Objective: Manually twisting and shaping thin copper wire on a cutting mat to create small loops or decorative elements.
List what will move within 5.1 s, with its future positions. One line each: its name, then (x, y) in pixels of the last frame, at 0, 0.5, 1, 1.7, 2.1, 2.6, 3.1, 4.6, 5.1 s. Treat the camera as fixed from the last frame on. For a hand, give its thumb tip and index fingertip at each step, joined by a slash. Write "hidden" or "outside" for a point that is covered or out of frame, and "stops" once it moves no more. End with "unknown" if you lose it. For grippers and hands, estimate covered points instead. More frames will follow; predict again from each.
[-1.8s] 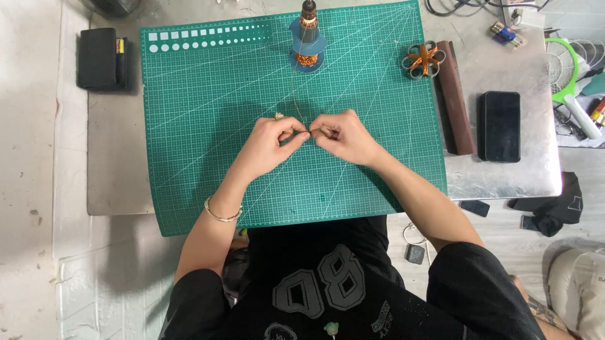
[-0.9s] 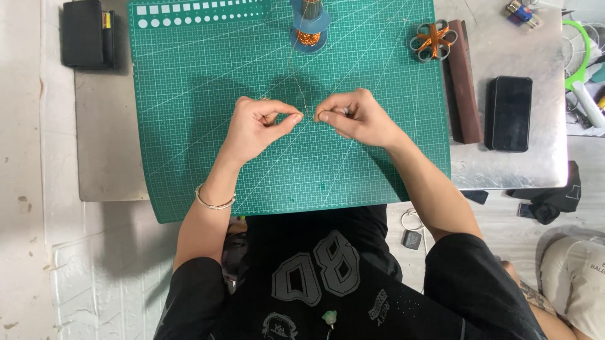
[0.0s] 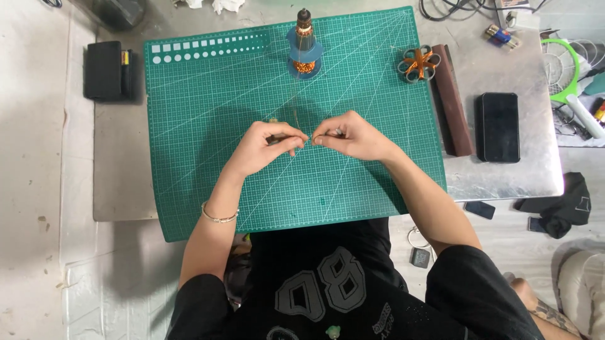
thin copper wire: (298, 123) (299, 120) (298, 115) (301, 116) (297, 113) (296, 110) (305, 117) (296, 117) (295, 119)
left hand: (299, 142)/(306, 138) (306, 143)/(311, 143) (304, 130)/(305, 127) (307, 134)/(309, 130) (312, 144)/(310, 130) (301, 129)/(303, 127) (306, 137)/(307, 135) (299, 132)/(302, 130) (299, 137)/(303, 135)
right hand: (317, 141)/(309, 146) (317, 140)/(311, 142) (311, 135)/(306, 132) (311, 134)/(312, 141) (311, 132)/(311, 139) (312, 127)/(308, 125) (314, 135)/(321, 143) (330, 117)/(332, 122) (316, 124)/(314, 118)

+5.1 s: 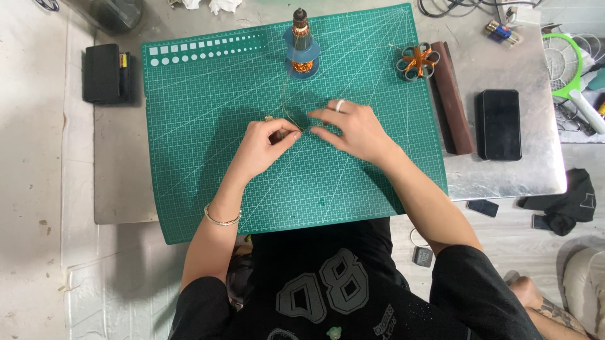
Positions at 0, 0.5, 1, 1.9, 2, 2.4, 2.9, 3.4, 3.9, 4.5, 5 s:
left hand: (297, 137)/(301, 135) (297, 142)/(303, 145) (302, 143)/(306, 140) (301, 136)/(303, 131) (301, 134)/(302, 129) (303, 136)/(305, 130) (301, 134)/(303, 126) (288, 122)/(295, 119) (297, 133)/(306, 126) stops
right hand: (313, 124)/(311, 118) (316, 132)/(313, 134) (312, 129)/(307, 129) (305, 135)/(304, 134) (303, 139)/(303, 136) (301, 144)/(300, 147) (304, 142)/(300, 147) (307, 145)/(303, 152) (304, 139)/(301, 140) (312, 133)/(313, 135) (315, 132)/(315, 134)

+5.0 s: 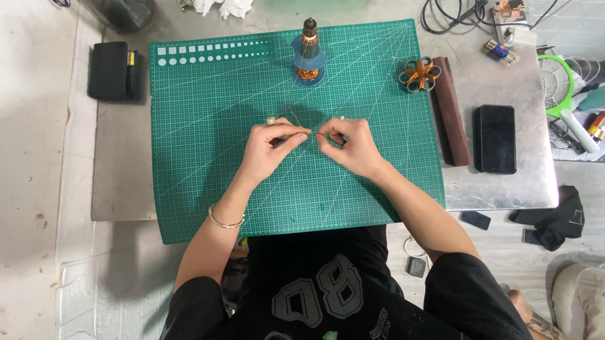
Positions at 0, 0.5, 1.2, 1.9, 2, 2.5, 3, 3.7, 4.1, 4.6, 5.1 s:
left hand: (305, 136)/(309, 132) (305, 135)/(309, 129) (302, 136)/(308, 129) (306, 139)/(313, 132) (304, 140)/(313, 132) (308, 141)/(312, 137) (308, 137)/(312, 135) (306, 142)/(314, 136) (300, 130)/(307, 136) (296, 127)/(304, 131) (308, 144)/(310, 139)
right hand: (320, 138)/(320, 140) (323, 135)/(322, 138) (316, 146)/(314, 147) (308, 143)/(305, 146) (309, 140)/(306, 148) (309, 148)/(311, 153) (306, 150)/(306, 156) (315, 144)/(308, 146) (311, 153)/(305, 156) (311, 156)/(305, 159) (317, 141)/(306, 140)

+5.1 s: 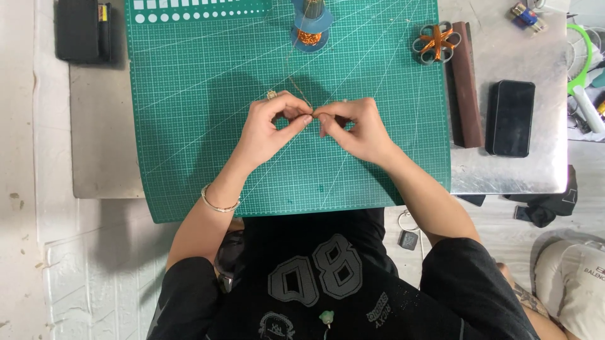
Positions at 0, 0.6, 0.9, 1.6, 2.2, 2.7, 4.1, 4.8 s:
thin copper wire: (302, 96) (287, 92) (291, 90) (299, 89) (307, 96) (305, 99) (306, 98) (307, 105)
left hand: (309, 119)/(313, 113) (310, 119)/(311, 114) (306, 117)/(311, 114) (300, 104)/(306, 107) (310, 122)/(317, 122) (309, 123)/(317, 125) (307, 125)/(316, 125) (305, 129)/(311, 134)
right hand: (320, 116)/(308, 114) (319, 114)/(307, 118) (324, 112)/(303, 105) (309, 150)/(299, 145) (324, 120)/(316, 121) (320, 123)/(318, 126) (320, 123)/(315, 121) (320, 125)/(317, 130)

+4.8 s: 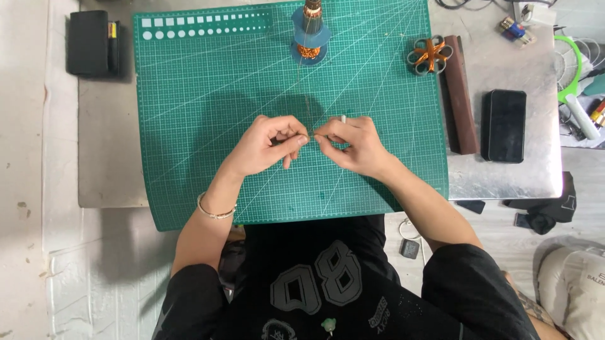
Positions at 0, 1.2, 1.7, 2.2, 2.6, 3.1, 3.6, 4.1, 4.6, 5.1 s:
thin copper wire: (305, 117) (310, 120) (312, 120) (309, 113) (307, 109) (304, 99) (301, 100) (291, 97) (297, 101) (296, 99)
left hand: (304, 140)/(310, 145) (304, 151)/(316, 142) (304, 149)/(316, 138) (307, 138)/(311, 135) (305, 132)/(311, 130) (304, 122)/(310, 125) (306, 124)/(311, 126) (299, 120)/(303, 121) (308, 124)/(310, 121) (305, 119)/(308, 115)
right hand: (318, 136)/(316, 141) (317, 145)/(318, 149) (317, 143)/(319, 148) (314, 138)/(316, 143) (316, 131)/(312, 134) (312, 124)/(307, 127) (311, 122)/(305, 126) (314, 115)/(311, 101) (315, 122)/(311, 123) (306, 134)/(308, 131)

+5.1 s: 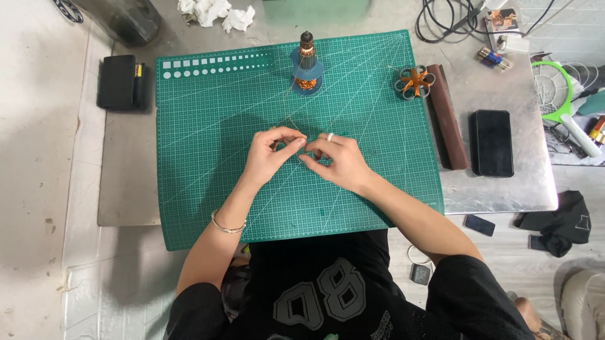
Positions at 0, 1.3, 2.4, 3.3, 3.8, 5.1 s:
thin copper wire: (295, 126) (294, 127) (295, 127) (294, 131) (284, 125) (309, 133)
left hand: (303, 142)/(306, 139) (304, 141)/(308, 139) (307, 150)/(310, 142) (306, 153)/(310, 149) (296, 140)/(300, 144) (304, 162)/(309, 163)
right hand: (305, 156)/(306, 153) (318, 144)/(317, 153) (313, 146)/(307, 143) (315, 148)/(312, 150) (318, 153)/(316, 157) (311, 153)/(306, 155)

